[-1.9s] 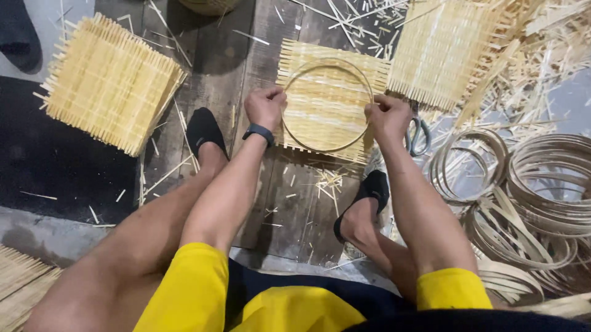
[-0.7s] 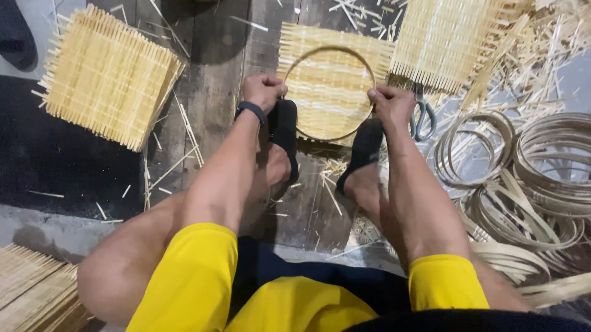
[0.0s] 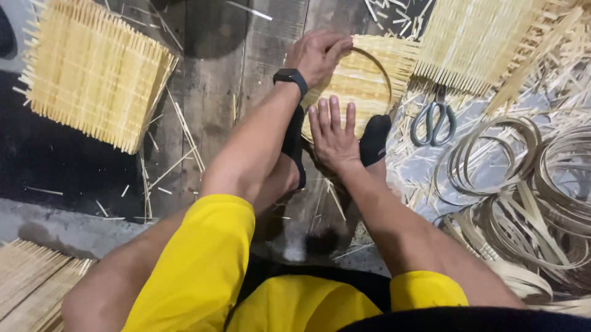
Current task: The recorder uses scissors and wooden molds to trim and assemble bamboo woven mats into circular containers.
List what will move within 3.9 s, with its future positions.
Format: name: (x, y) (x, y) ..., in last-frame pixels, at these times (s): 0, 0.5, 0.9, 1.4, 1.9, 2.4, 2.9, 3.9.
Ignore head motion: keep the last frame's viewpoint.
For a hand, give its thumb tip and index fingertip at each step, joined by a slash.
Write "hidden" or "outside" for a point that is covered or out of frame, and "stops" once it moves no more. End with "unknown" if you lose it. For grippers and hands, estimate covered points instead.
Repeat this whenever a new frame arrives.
woven bamboo mat: (356, 85) (336, 107) (331, 115) (325, 106) (325, 101) (346, 88) (342, 109) (354, 118)
bamboo hoop: (347, 94) (337, 107) (330, 115) (329, 104) (325, 101) (344, 91) (343, 114) (352, 118)
round wooden mold: hidden hidden hidden hidden hidden (345, 88) (340, 112) (349, 116)
large metal scissors: (435, 113) (435, 113) (435, 113) (435, 113) (435, 113) (435, 113) (427, 129) (404, 146)
woven bamboo mat: (473, 35) (473, 35) (473, 35) (473, 35) (473, 35) (473, 35) (494, 20) (137, 132)
left hand: (347, 45)/(348, 43) (343, 45)/(335, 51) (339, 49)/(323, 41) (291, 68)/(287, 76) (290, 71)/(276, 72) (355, 139)/(364, 132) (441, 65)/(462, 37) (345, 150)/(329, 76)
right hand: (316, 135)/(314, 109) (362, 61)/(358, 58) (368, 26)/(354, 30) (292, 52)/(316, 59) (356, 63)/(369, 40) (431, 147)/(437, 142) (407, 156)/(416, 150) (393, 156)/(420, 151)

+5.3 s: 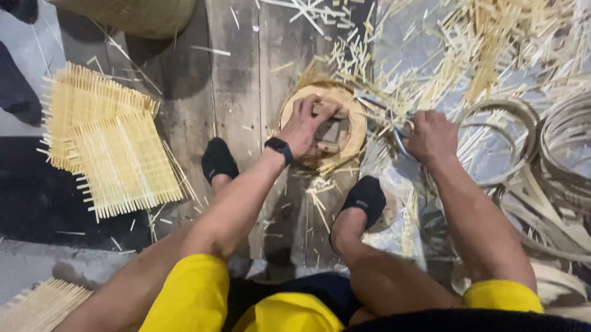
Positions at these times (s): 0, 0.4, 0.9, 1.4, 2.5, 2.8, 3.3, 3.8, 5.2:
woven bamboo mat: (323, 122) (317, 120) (325, 124) (320, 124) (321, 123) (319, 126) (324, 130) (322, 132) (335, 139)
bamboo hoop: (323, 125) (318, 122) (325, 124) (320, 125) (321, 123) (319, 127) (324, 130) (322, 132) (335, 139)
round wooden mold: (325, 125) (318, 121) (325, 124) (320, 125) (322, 123) (320, 127) (324, 130) (322, 132) (335, 139)
large metal scissors: (392, 120) (384, 112) (374, 111) (375, 109) (384, 110) (384, 115) (376, 116) (375, 118) (424, 99)
left hand: (322, 151)/(338, 103) (353, 139)/(324, 90) (351, 142)/(339, 94) (333, 162)/(351, 114) (334, 153)/(311, 98) (325, 149)/(319, 94) (349, 157)/(339, 104) (346, 155)/(342, 108) (351, 94)/(346, 89)
right hand: (401, 131)/(418, 122) (397, 124)/(412, 117) (381, 122)/(407, 106) (387, 129)/(404, 119) (387, 126)/(413, 115) (399, 129)/(412, 122) (393, 134)/(409, 124) (380, 133)/(411, 124) (369, 125)/(372, 128)

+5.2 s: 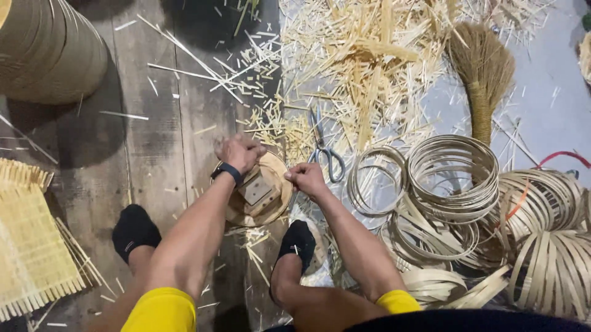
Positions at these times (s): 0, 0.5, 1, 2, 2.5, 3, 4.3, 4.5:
woven bamboo mat: (257, 189) (256, 180) (256, 173) (258, 168) (254, 161) (217, 158) hidden hidden
bamboo hoop: (257, 189) (256, 180) (256, 173) (258, 168) (254, 161) (217, 158) hidden hidden
round wooden mold: (257, 189) (257, 180) (257, 168) (272, 174) (269, 167) (322, 169) (304, 179) (291, 177)
left hand: (265, 149)/(260, 145) (225, 164)/(222, 162) (214, 176)/(220, 171) (239, 161)/(239, 156) (240, 154)/(243, 148) (183, 181)/(192, 176) unknown
right hand: (285, 173)/(288, 175) (291, 182)/(292, 180) (291, 185)/(289, 187) (265, 181)/(295, 154) (266, 177)/(287, 152) (349, 179)/(330, 160) (330, 184)/(314, 165) (319, 184)/(302, 165)

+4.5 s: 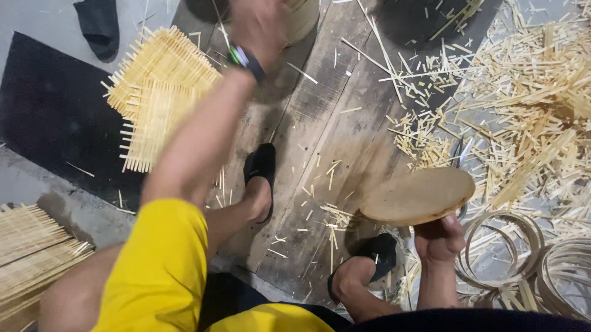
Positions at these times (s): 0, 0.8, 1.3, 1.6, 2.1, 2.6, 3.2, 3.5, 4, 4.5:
round wooden mold: (417, 196) (365, 154) hidden hidden hidden hidden hidden hidden hidden hidden
woven bamboo mat: (162, 124) (166, 122) (376, 148) (383, 150) (366, 153) (375, 154) stops
bamboo hoop: hidden hidden hidden hidden hidden (549, 223) (448, 219) (430, 253) (445, 225) (410, 147)
right hand: (448, 219)/(435, 191) (383, 187)/(377, 188) (438, 178)/(419, 172) (402, 173)/(408, 170) (462, 210)/(484, 214) (507, 245)/(510, 246) (506, 219)/(555, 216) (440, 197)/(446, 188) (456, 179)/(462, 171) (492, 162)/(513, 131)

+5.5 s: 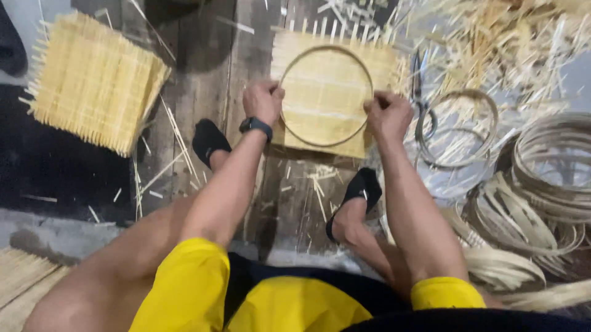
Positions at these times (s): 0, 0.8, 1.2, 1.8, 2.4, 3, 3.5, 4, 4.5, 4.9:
round wooden mold: hidden hidden hidden hidden hidden (358, 68) (325, 103) (336, 110) (337, 106) (343, 115)
large metal scissors: (420, 97) (420, 97) (420, 97) (420, 97) (420, 97) (420, 97) (416, 109) (430, 123) (414, 117) (393, 135)
woven bamboo mat: (332, 90) (332, 90) (332, 90) (344, 95) (328, 109) (367, 81) (326, 101) (339, 109) (339, 105) (344, 114)
bamboo hoop: (326, 96) (328, 103) (328, 107) (333, 103) (330, 110) (366, 81) (324, 105) (336, 111) (337, 107) (343, 116)
left hand: (280, 90)/(277, 85) (283, 95)/(279, 88) (284, 99)/(279, 88) (334, 50)/(335, 51) (327, 54)/(322, 65) (345, 96)/(339, 86) (345, 123)/(314, 79) (339, 129)/(340, 75) (348, 138)/(351, 83) (344, 151)/(364, 99)
right hand: (369, 103)/(376, 95) (371, 109)/(373, 108) (371, 115)/(376, 109) (308, 126)/(317, 99) (360, 64)/(358, 78) (438, 162)/(438, 163) (412, 138)/(431, 131) (402, 146)/(410, 144) (384, 136)/(387, 144) (372, 153)/(378, 169)

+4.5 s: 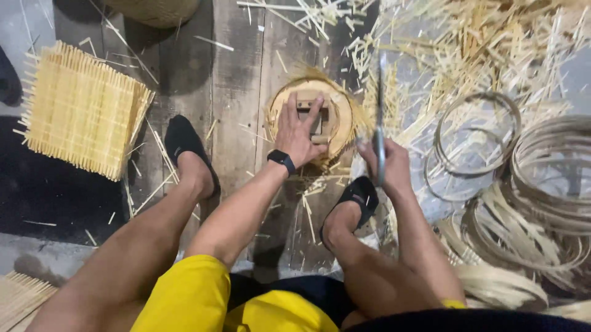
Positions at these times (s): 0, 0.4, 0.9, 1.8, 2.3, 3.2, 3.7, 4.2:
round wooden mold: (311, 117) (318, 126) (327, 129) (315, 129) (318, 125) (320, 128) (314, 126) (311, 124)
large metal scissors: (380, 129) (364, 147) (379, 130) (376, 126) (378, 122) (368, 116) (372, 120) (376, 123)
woven bamboo mat: (312, 117) (318, 126) (327, 131) (315, 131) (318, 125) (320, 128) (314, 125) (311, 123)
bamboo hoop: (311, 118) (318, 127) (327, 130) (315, 130) (318, 125) (320, 128) (314, 126) (311, 124)
left hand: (326, 148)/(321, 95) (323, 162)/(337, 109) (327, 157)/(345, 114) (338, 149)/(328, 109) (324, 152)/(319, 112) (325, 158)/(325, 105) (310, 143)/(339, 118) (326, 148)/(333, 114)
right hand: (360, 146)/(365, 153) (353, 162)/(359, 179) (378, 147)/(403, 139) (384, 137)/(399, 130) (384, 140)/(402, 130) (374, 135)/(399, 123) (384, 137)/(398, 128) (374, 138)/(400, 131)

